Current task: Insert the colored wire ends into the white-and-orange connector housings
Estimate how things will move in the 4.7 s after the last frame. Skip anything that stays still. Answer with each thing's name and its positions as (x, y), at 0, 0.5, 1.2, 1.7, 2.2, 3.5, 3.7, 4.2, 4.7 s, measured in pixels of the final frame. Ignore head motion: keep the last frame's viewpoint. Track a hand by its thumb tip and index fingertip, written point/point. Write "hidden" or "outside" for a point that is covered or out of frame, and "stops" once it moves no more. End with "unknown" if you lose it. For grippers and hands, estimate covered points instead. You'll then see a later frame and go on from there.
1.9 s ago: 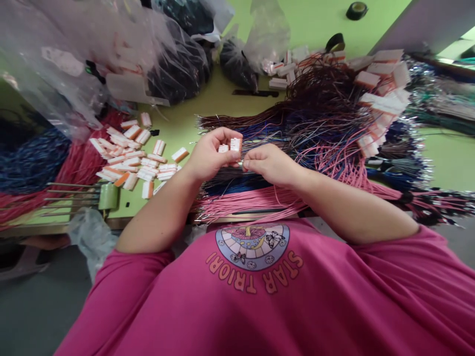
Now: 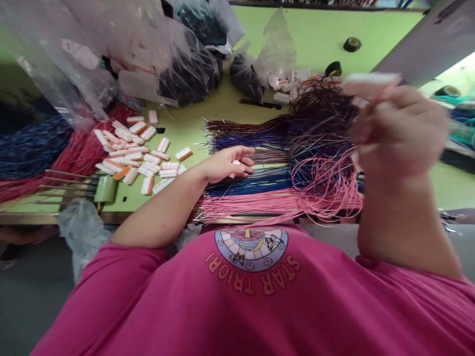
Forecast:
white-and-orange connector housing: (370, 85) (375, 147) hidden hidden hidden hidden hidden hidden hidden
white-and-orange connector housing: (236, 164) (234, 171) (239, 153) (238, 147) (238, 146) (239, 152) (230, 139) (214, 125) (214, 124)
brown wire: hidden hidden (247, 127) (263, 120) (246, 145) (245, 147) (243, 131) (231, 117) (232, 115)
left hand: (248, 172)/(253, 154) (243, 166)/(246, 152) (246, 161)/(243, 149) (241, 152)/(234, 141) (245, 150)/(242, 136) (249, 156)/(244, 145) (237, 141)/(232, 131) (217, 119)/(211, 114) (219, 120)/(212, 114)
right hand: (366, 102)/(345, 127) (368, 158)/(365, 162) (255, 130)/(252, 132) (270, 122)/(259, 120) (249, 145)/(241, 149) (244, 145)/(243, 153) (255, 128)/(248, 131) (258, 142)/(253, 146) (260, 138)/(258, 141)

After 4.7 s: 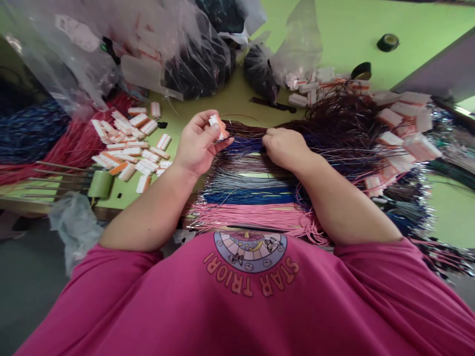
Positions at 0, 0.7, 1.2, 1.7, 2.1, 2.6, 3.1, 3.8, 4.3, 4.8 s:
white-and-orange connector housing: (218, 127) (218, 127) (240, 156) (241, 156) (238, 154) (239, 158) (240, 161) (226, 137) (226, 138) (239, 155)
dark blue wire: (263, 143) (263, 142) (242, 184) (254, 147) (251, 152) (250, 152) (249, 158) (242, 134) (242, 136) hidden
gray-brown wire: hidden hidden hidden hidden hidden hidden hidden (253, 160) (261, 166) (250, 155)
left hand: (224, 123)/(216, 114) (223, 124)/(216, 115) (247, 162)/(244, 144) (247, 160)/(244, 145) (246, 154)/(243, 144) (248, 159)/(246, 149) (252, 163)/(248, 153) (231, 137)/(228, 126) (232, 138)/(229, 127) (246, 157)/(243, 143)
right hand: (268, 144)/(265, 145) (270, 142)/(261, 143) (248, 180)/(241, 188) (259, 150)/(254, 151) (253, 155)/(254, 163) (253, 154)/(255, 162) (249, 158)/(249, 163) (256, 163)/(255, 167) (267, 159)/(256, 160) (254, 155)/(245, 160)

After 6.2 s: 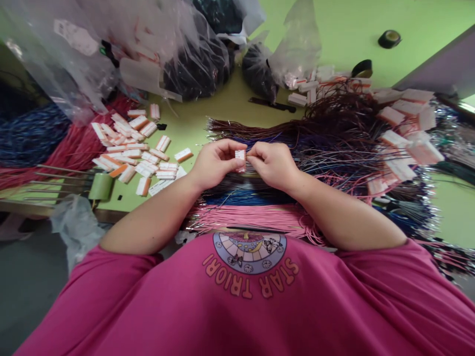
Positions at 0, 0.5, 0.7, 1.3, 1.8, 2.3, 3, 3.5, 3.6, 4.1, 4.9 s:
white-and-orange connector housing: (240, 159) (227, 140) (227, 141) (229, 144) (227, 143) (237, 157) (239, 162) (230, 151) (229, 145) (232, 148) (236, 156)
gray-brown wire: (248, 157) (245, 140) hidden hidden hidden hidden hidden hidden hidden hidden hidden
gray wire: hidden hidden (246, 182) (257, 161) (267, 157) (245, 168) (247, 163) (248, 155) (247, 147) hidden hidden
blue wire: hidden hidden hidden hidden hidden hidden hidden hidden hidden (253, 196) (226, 230)
left hand: (248, 165)/(245, 150) (230, 145)/(231, 130) (231, 147)/(232, 130) (233, 151)/(234, 133) (231, 151)/(232, 135) (243, 163)/(242, 145) (248, 169)/(243, 153) (239, 156)/(237, 142) (234, 149)/(233, 136) (237, 152)/(236, 138) (240, 162)/(240, 145)
right hand: (247, 157)/(245, 163) (252, 166)/(254, 168) (250, 185)/(250, 187) (261, 167)/(251, 168) (275, 161)/(270, 167) (249, 167)/(237, 170) (249, 165)/(249, 169) (260, 159)/(255, 159) (260, 179)/(256, 182) (257, 197)/(257, 202) (243, 244)/(231, 246)

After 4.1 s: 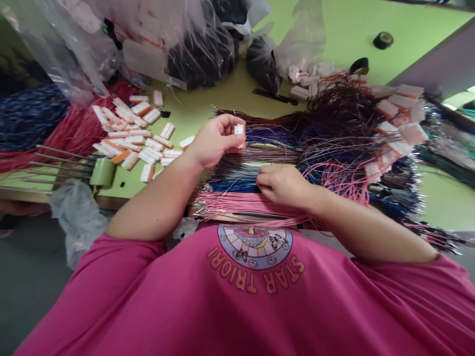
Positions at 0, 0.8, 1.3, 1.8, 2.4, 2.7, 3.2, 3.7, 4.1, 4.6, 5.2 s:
white-and-orange connector housing: (240, 135) (244, 142) (247, 145) (249, 148) (249, 150) (249, 148) (239, 137) (242, 139) (244, 142) (245, 143) (247, 146)
blue wire: (258, 184) (236, 212) (258, 151) (259, 153) (256, 152) (255, 154) (257, 144) hidden hidden hidden hidden
pink wire: hidden hidden hidden hidden hidden hidden (259, 203) (275, 202) (235, 169) (255, 158) (254, 158)
left hand: (244, 139)/(243, 125) (249, 148)/(248, 132) (253, 151)/(250, 134) (260, 160)/(251, 142) (260, 159)/(252, 142) (258, 158)/(251, 141) (243, 143)/(245, 127) (244, 144)/(247, 130) (247, 145)/(250, 131) (253, 149)/(251, 132) (255, 154)/(250, 138)
right hand: (262, 185)/(262, 190) (253, 224)/(241, 227) (262, 151)/(257, 155) (261, 153)/(261, 163) (258, 153)/(255, 162) (259, 153)/(255, 159) (262, 207)/(262, 212) (275, 209)/(271, 214) (239, 172)/(230, 178) (262, 160)/(260, 165) (257, 163)/(256, 169)

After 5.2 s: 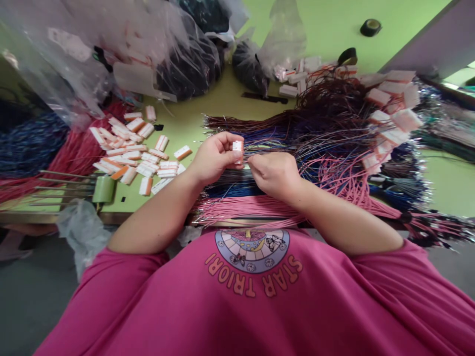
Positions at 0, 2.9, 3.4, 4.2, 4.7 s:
handful of white-and-orange connector housings: hidden hidden (170, 132) (225, 138) (222, 134)
brown wire: hidden (258, 123) (259, 120) (263, 123) (286, 106)
right hand: (250, 166)/(250, 172) (261, 124)/(255, 125) (265, 120)/(258, 122) (268, 119)/(261, 119) (285, 104)/(282, 111)

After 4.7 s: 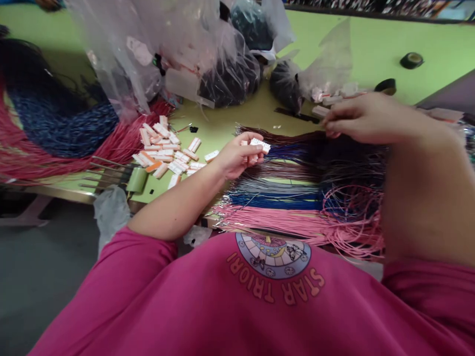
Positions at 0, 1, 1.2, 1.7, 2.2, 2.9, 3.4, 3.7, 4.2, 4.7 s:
handful of white-and-orange connector housings: (258, 146) (262, 157) (264, 159) (261, 160) (262, 161) (247, 136) (247, 138) (246, 138) (263, 159) (261, 157)
brown wire: (324, 129) (280, 149) (277, 152) (274, 157) (273, 157) (270, 126) (271, 128) (271, 128) hidden hidden
left hand: (268, 149)/(260, 141) (276, 159)/(268, 148) (277, 160)/(269, 150) (272, 167)/(266, 156) (271, 168)/(266, 157) (258, 135)/(247, 124) (259, 138)/(249, 128) (257, 137)/(249, 128) (275, 161)/(269, 148) (274, 160)/(269, 147)
right hand: (323, 126)/(318, 132) (284, 150)/(273, 154) (280, 155)/(276, 160) (276, 156)/(272, 161) (275, 158)/(273, 164) (292, 151)/(284, 157) (292, 152)/(285, 150) (290, 155)/(284, 159) (284, 153)/(274, 157) (279, 155)/(275, 161)

